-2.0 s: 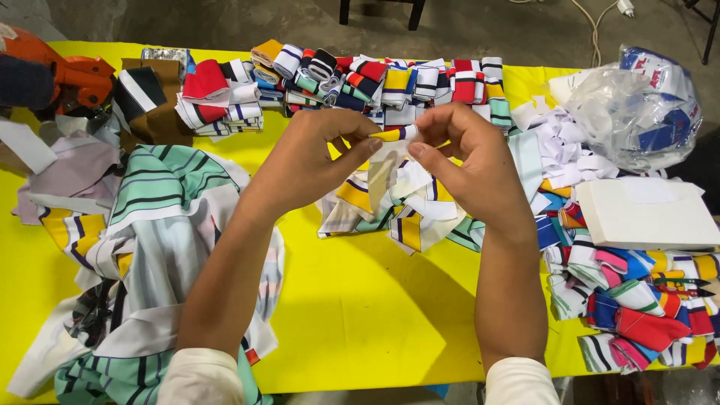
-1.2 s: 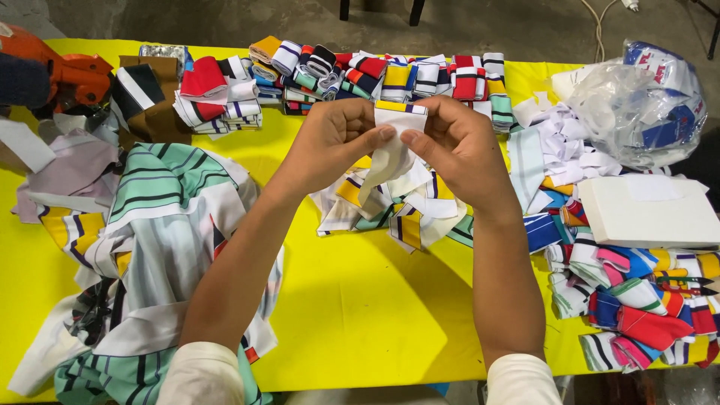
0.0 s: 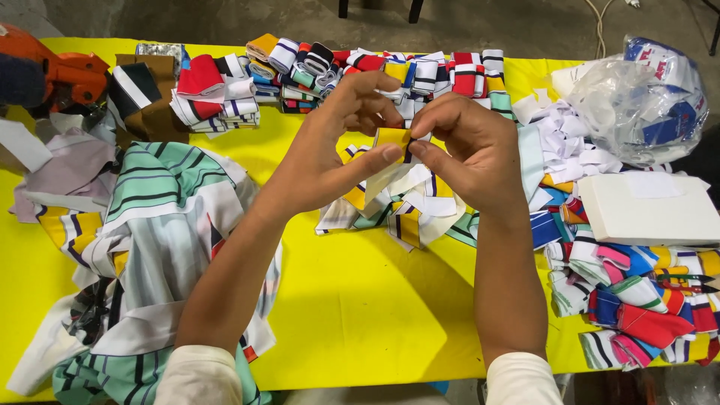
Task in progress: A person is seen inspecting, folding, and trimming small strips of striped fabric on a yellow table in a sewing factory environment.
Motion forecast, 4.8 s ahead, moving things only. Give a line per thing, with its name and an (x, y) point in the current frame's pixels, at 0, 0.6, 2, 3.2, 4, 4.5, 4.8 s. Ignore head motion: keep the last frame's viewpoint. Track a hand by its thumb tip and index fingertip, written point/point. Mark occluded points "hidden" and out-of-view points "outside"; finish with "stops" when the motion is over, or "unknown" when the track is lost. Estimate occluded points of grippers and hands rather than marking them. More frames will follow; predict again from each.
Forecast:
yellow, navy and white striped fabric strip: (393, 146) (392, 117) (395, 116) (400, 130) (390, 115) (393, 102) (394, 105)
left hand: (401, 146)/(398, 90) (403, 142)/(397, 116) (390, 116)/(392, 104) (376, 127)/(391, 117) (382, 110)/(379, 103) (386, 113)/(378, 101) (392, 125)/(387, 112)
right hand: (409, 143)/(417, 133) (401, 128)/(400, 126) (419, 122)/(422, 54) (420, 113)/(406, 106) (405, 112)/(402, 72) (401, 115)/(395, 113) (400, 115)/(399, 99)

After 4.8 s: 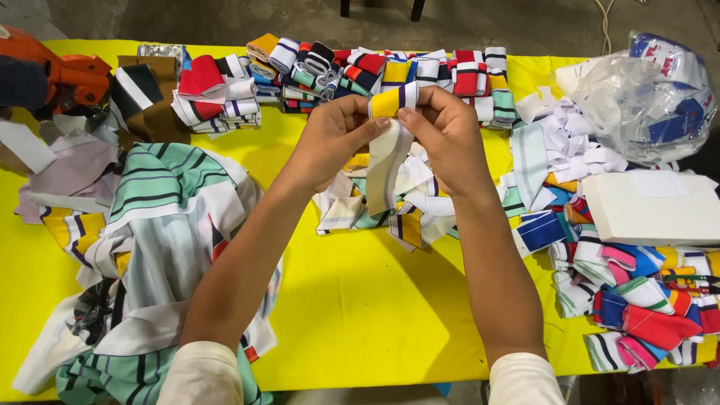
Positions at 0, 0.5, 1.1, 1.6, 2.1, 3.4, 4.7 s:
yellow, navy and white striped fabric strip: (393, 102) (396, 109) (394, 121) (398, 110) (388, 100) (379, 119) (399, 131)
left hand: (391, 123)/(386, 110) (378, 112)/(385, 99) (385, 120)/(388, 104) (397, 127)/(396, 119) (384, 118)/(384, 106) (378, 110)/(379, 102) (371, 125)/(397, 122)
right hand: (399, 113)/(397, 97) (423, 111)/(406, 97) (411, 115)/(416, 93) (410, 115)/(405, 107) (401, 111)/(393, 101) (387, 148)/(414, 52) (431, 112)/(416, 103)

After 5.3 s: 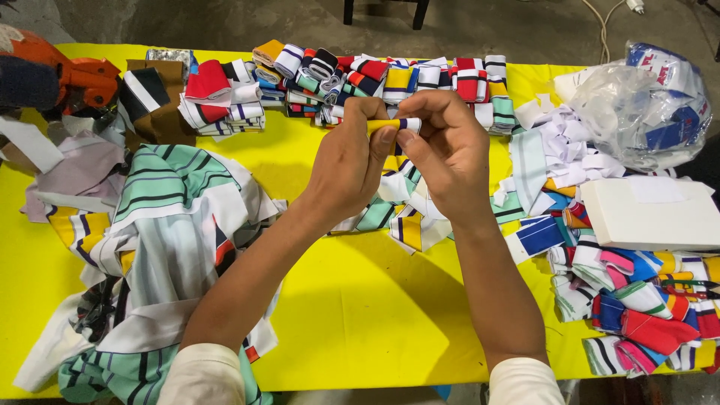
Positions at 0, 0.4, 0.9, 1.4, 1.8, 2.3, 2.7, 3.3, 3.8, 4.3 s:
yellow, navy and white striped fabric strip: (393, 128) (460, 93) (611, 55) (406, 125) (397, 108) (400, 130) (395, 128) (387, 122) (397, 113) (403, 141)
left hand: (394, 128)/(387, 113) (427, 175)/(425, 167) (389, 151)/(385, 154) (402, 145)/(399, 119) (387, 122)/(387, 105) (373, 122)/(395, 103) (380, 114)/(392, 115) (376, 118)/(380, 103) (396, 125)/(395, 108) (360, 127)/(393, 123)
right hand: (406, 133)/(406, 108) (471, 91)/(478, 80) (621, 61)/(631, 60) (422, 128)/(419, 114) (406, 128)/(397, 109) (442, 113)/(421, 109) (417, 123)/(423, 84) (396, 145)/(390, 127) (405, 130)/(398, 110) (444, 122)/(422, 118)

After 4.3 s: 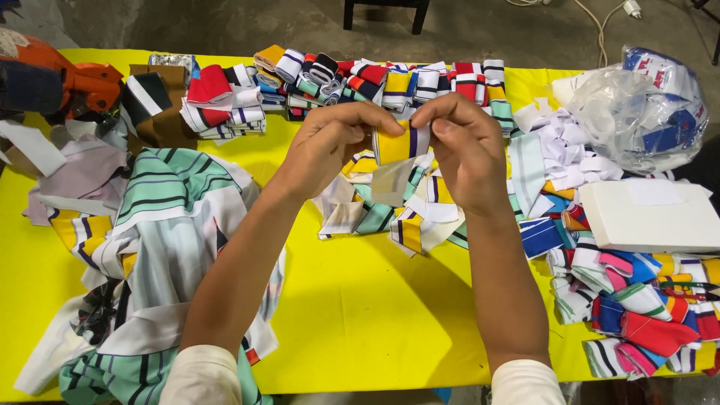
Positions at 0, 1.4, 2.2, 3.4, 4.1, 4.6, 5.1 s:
yellow, navy and white striped fabric strip: (401, 144) (397, 116) (400, 130) (381, 124) (397, 134) (393, 124) (400, 109)
left hand: (358, 131)/(391, 127) (378, 122)/(381, 108) (387, 138)/(391, 118) (371, 119)/(374, 107) (381, 132)/(395, 114) (385, 122)/(385, 114) (397, 136)/(389, 104)
right hand: (441, 126)/(419, 121) (406, 126)/(405, 115) (418, 134)/(407, 116) (391, 142)/(394, 90) (426, 127)/(402, 108) (401, 126)/(403, 100) (407, 127)/(397, 102)

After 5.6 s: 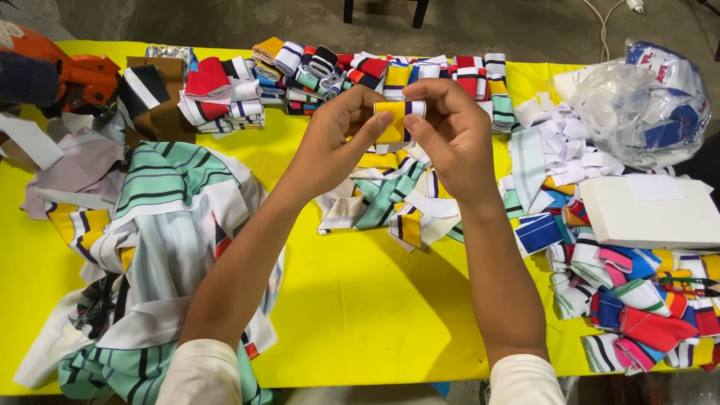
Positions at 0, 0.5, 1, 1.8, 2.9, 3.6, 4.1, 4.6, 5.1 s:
yellow, navy and white striped fabric strip: (398, 121) (391, 118) (390, 121) (500, 47) (495, 69) (498, 79) (499, 84) (496, 80) (500, 76)
yellow, navy and white striped fabric strip: (415, 222) (415, 222) (415, 222) (415, 222) (415, 222) (415, 222) (415, 222) (415, 222) (417, 194)
left hand: (393, 121)/(394, 109) (384, 116)/(388, 104) (387, 128)/(395, 109) (404, 170)/(403, 159) (416, 190)/(414, 180) (412, 185)/(414, 176) (416, 188)/(415, 177) (419, 187)/(413, 177) (404, 173)/(423, 164)
right hand: (409, 116)/(406, 93) (394, 136)/(390, 114) (404, 126)/(397, 113) (509, 45)/(512, 52) (494, 66)/(500, 59) (497, 88)/(505, 88) (500, 86)/(509, 93) (498, 82)/(504, 85) (443, 111)/(439, 93)

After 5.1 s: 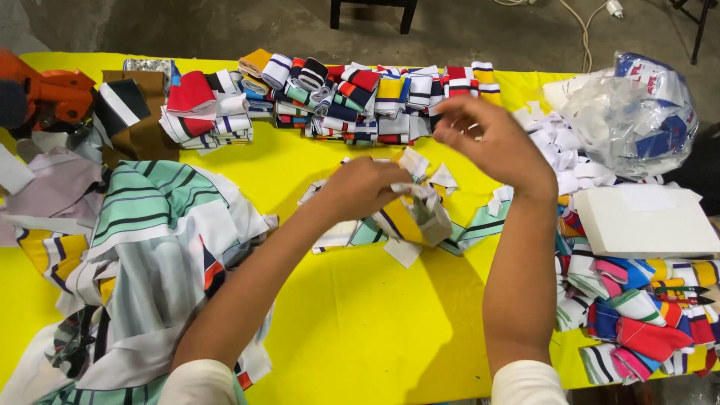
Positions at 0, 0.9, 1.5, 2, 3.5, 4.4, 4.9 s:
yellow, navy and white striped fabric strip: (412, 214) (407, 148) (477, 199) (455, 184) (387, 233) (399, 227) (387, 220)
left hand: (398, 191)/(417, 182) (346, 124)/(346, 95) (425, 209)/(429, 149) (426, 239)/(424, 236) (372, 187)/(383, 158) (392, 170)/(392, 158) (381, 168)/(389, 152)
right hand: (438, 131)/(433, 112) (532, 94)/(544, 91) (545, 96)/(551, 107) (560, 69)/(550, 98) (391, 195)/(385, 158) (424, 163)/(404, 159) (410, 174)/(399, 156)

